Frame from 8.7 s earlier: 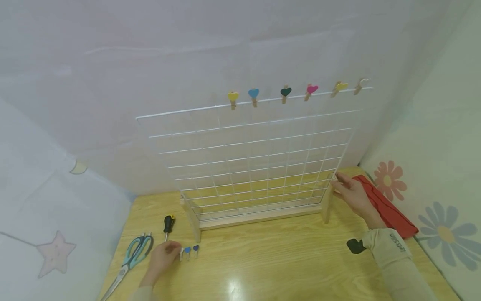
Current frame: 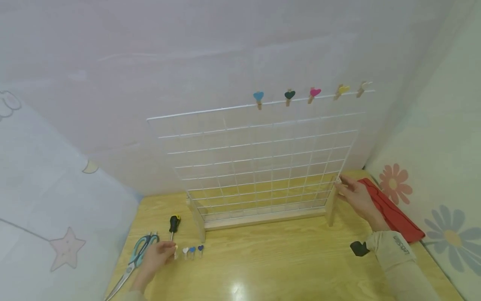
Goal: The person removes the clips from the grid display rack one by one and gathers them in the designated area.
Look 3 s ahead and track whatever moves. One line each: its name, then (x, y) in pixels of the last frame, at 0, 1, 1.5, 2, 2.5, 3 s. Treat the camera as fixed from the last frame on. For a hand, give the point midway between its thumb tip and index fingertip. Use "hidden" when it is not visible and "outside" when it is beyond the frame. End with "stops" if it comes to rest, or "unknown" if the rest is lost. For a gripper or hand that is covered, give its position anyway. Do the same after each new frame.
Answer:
left hand: (169, 247) (172, 252) (171, 250) (172, 233) (191, 212) (204, 185)

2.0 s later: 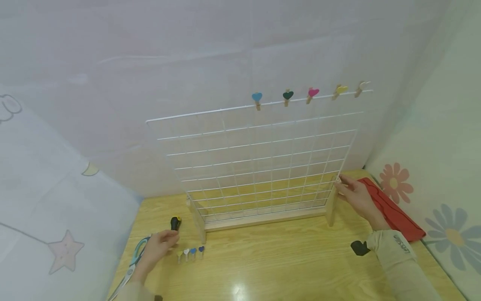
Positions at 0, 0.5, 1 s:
left hand: (173, 235) (191, 213) (203, 186)

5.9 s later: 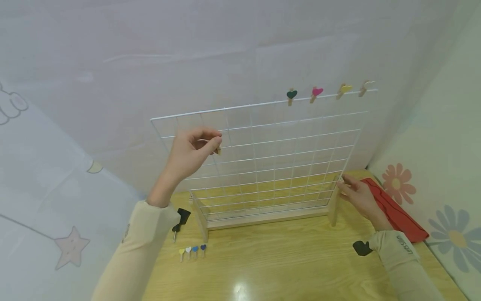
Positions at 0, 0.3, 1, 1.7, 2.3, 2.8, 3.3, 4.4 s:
light blue heart clip: (218, 149) (216, 164) (210, 188) (200, 215) (179, 240) (171, 253) (172, 256) (174, 257)
left hand: (216, 139) (214, 156) (208, 181) (196, 208) (173, 231) (165, 247) (166, 250) (170, 252)

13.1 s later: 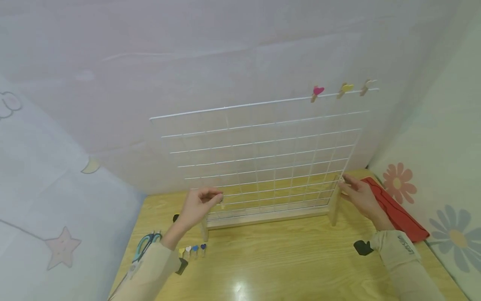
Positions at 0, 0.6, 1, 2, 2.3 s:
dark green heart clip: (222, 203) (206, 233) (199, 249) (200, 264) (200, 267)
left hand: (216, 196) (199, 227) (193, 242) (196, 260) (196, 262)

